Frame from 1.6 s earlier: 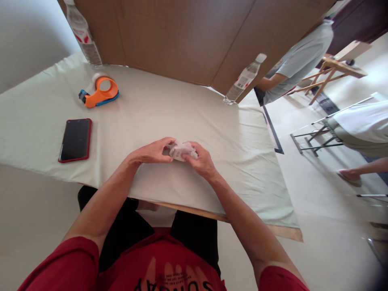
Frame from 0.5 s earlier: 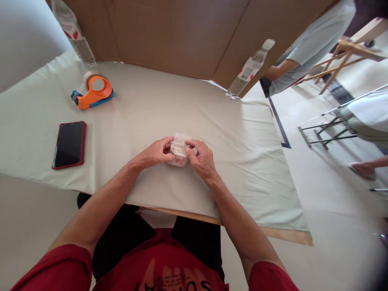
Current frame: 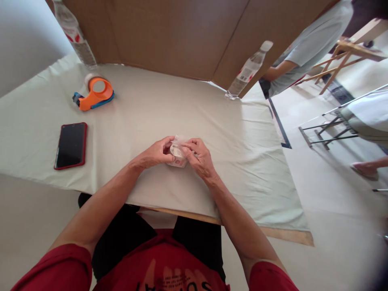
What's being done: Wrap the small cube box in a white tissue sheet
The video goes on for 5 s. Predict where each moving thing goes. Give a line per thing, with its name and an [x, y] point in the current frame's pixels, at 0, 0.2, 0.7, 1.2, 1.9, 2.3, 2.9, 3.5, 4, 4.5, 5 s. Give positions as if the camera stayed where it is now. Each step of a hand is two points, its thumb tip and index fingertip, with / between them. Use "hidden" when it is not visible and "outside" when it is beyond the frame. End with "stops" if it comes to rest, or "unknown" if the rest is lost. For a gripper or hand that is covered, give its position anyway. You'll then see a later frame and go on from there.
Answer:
left hand: [176, 160]/[181, 140] [176, 160]/[183, 141] [176, 156]/[182, 144] [177, 159]/[183, 146] [178, 158]/[183, 150] [178, 156]/[182, 151] [178, 152]/[180, 153] [176, 151]/[178, 151] [177, 151]/[178, 152] [175, 149]/[176, 148] [161, 134]/[159, 141]
right hand: [185, 147]/[180, 145] [191, 143]/[191, 136] [180, 155]/[182, 140] [184, 146]/[183, 143] [182, 144]/[182, 148] [180, 148]/[178, 152] [179, 152]/[177, 157] [178, 157]/[175, 155] [185, 153]/[181, 146] [193, 147]/[191, 149] [196, 141]/[193, 141]

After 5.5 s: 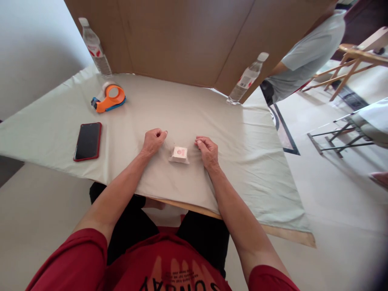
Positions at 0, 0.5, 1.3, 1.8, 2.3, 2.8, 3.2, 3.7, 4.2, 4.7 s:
small cream cube box with red logo: [179, 154] [179, 154] [179, 154] [179, 154] [181, 154] [182, 158] [182, 166] [179, 162] [180, 152] [180, 152]
white tissue sheet: [179, 155] [179, 155] [179, 155] [179, 155] [180, 156] [182, 151] [184, 151] [182, 148] [184, 140] [185, 140]
left hand: [166, 133]/[161, 140] [167, 133]/[162, 141] [167, 133]/[162, 141] [169, 135]/[163, 142] [175, 147]/[177, 148] [180, 153]/[183, 145] [177, 145]/[177, 134] [174, 143]/[179, 143] [169, 137]/[169, 136] [165, 139]/[165, 141]
right hand: [198, 141]/[195, 142] [197, 143]/[195, 142] [196, 144]/[194, 144] [198, 143]/[196, 142] [184, 150]/[184, 152] [187, 135]/[187, 138] [189, 121]/[188, 123] [178, 141]/[185, 140] [195, 130]/[195, 136] [196, 131]/[197, 135]

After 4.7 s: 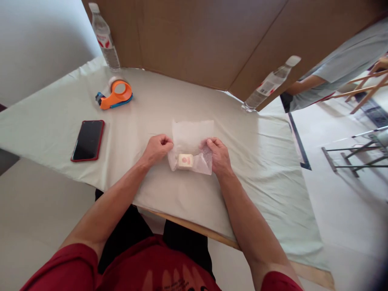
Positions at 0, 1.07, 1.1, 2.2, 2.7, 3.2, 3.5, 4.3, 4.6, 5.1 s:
small cream cube box with red logo: [186, 161] [186, 153] [187, 152] [235, 164] [233, 162] [188, 153] [186, 152] [185, 155] [187, 155] [184, 157]
white tissue sheet: [192, 147] [185, 154] [186, 154] [185, 149] [185, 153] [185, 153] [185, 153] [185, 150] [188, 143] [184, 145]
left hand: [170, 145]/[169, 146] [176, 156]/[178, 152] [176, 156]/[178, 152] [179, 167]/[182, 151] [179, 169]/[182, 148] [174, 158]/[180, 141] [173, 159]/[181, 144] [174, 156]/[182, 148] [182, 167]/[182, 155] [181, 154]/[178, 156]
right hand: [205, 138]/[206, 143] [189, 162]/[188, 151] [187, 161]/[187, 146] [183, 168]/[184, 152] [227, 165]/[232, 156] [185, 158]/[184, 144] [188, 160]/[187, 147] [188, 180]/[184, 173] [195, 157]/[193, 159] [190, 157]/[191, 159]

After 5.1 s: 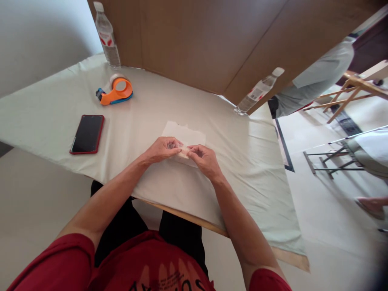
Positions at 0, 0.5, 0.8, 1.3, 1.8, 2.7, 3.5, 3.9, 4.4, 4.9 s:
small cream cube box with red logo: [184, 152] [184, 155] [184, 156] hidden hidden hidden [188, 158] [191, 162] [190, 163] [185, 163]
white tissue sheet: [184, 142] [185, 144] [184, 144] [185, 144] [182, 144] [191, 145] [193, 149] [190, 149] [187, 147] [185, 148]
left hand: [180, 150]/[177, 152] [179, 151]/[175, 153] [180, 153]/[176, 154] [177, 152]/[173, 151] [163, 148]/[156, 143] [180, 150]/[177, 149] [183, 155]/[184, 153] [185, 159]/[186, 157] [185, 160]/[186, 158] [183, 162]/[187, 149]
right hand: [188, 153]/[190, 155] [190, 153]/[191, 156] [192, 153]/[192, 150] [181, 159]/[178, 156] [178, 158]/[176, 157] [179, 160]/[179, 151] [198, 161]/[206, 149] [195, 159]/[202, 146] [193, 154]/[196, 144] [188, 162]/[190, 147]

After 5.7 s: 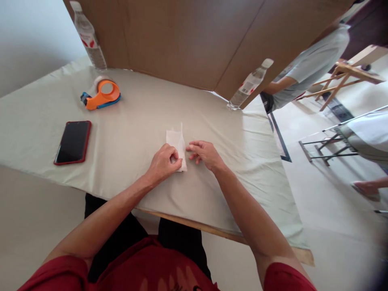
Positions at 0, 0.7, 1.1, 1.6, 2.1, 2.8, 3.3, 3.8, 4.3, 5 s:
white tissue sheet: [177, 149] [176, 148] [179, 150] [180, 165] [182, 162] [179, 156] [178, 156] [178, 157] [179, 160] [179, 161]
left hand: [178, 159]/[175, 160] [179, 159]/[182, 157] [176, 157]/[172, 145] [176, 165]/[177, 157] [175, 166]/[179, 155] [172, 152]/[169, 146] [176, 156]/[174, 153] [179, 158]/[178, 157] stops
right hand: [188, 146]/[188, 145] [173, 138]/[182, 138] [180, 142]/[183, 141] [183, 168]/[181, 166] [183, 163]/[181, 160] [178, 164]/[180, 151] [177, 164]/[187, 142] [176, 168]/[179, 145] [189, 152]/[191, 140] [180, 147]/[181, 150]

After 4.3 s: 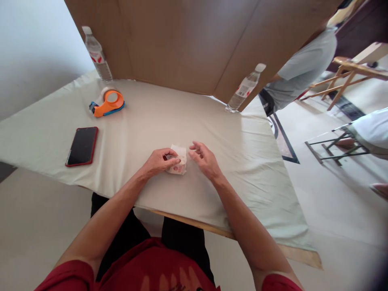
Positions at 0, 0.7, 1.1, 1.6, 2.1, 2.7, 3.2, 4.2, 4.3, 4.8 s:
small cream cube box with red logo: [177, 166] [178, 165] [178, 166] [177, 164] [179, 163] [177, 161] [176, 160] stops
left hand: [179, 160]/[177, 160] [180, 160]/[177, 160] [178, 159]/[176, 154] [178, 156]/[173, 144] [178, 159]/[174, 143] [176, 158]/[177, 151] [174, 159]/[176, 154] [168, 153]/[169, 148] [167, 153]/[169, 148] [174, 158]/[173, 143]
right hand: [187, 153]/[189, 142] [179, 148]/[180, 151] [179, 151]/[179, 154] [178, 163]/[178, 150] [181, 152]/[179, 151] [180, 153]/[177, 155] [177, 164]/[175, 159] [188, 153]/[186, 145] [181, 159]/[181, 146] [175, 165]/[179, 143]

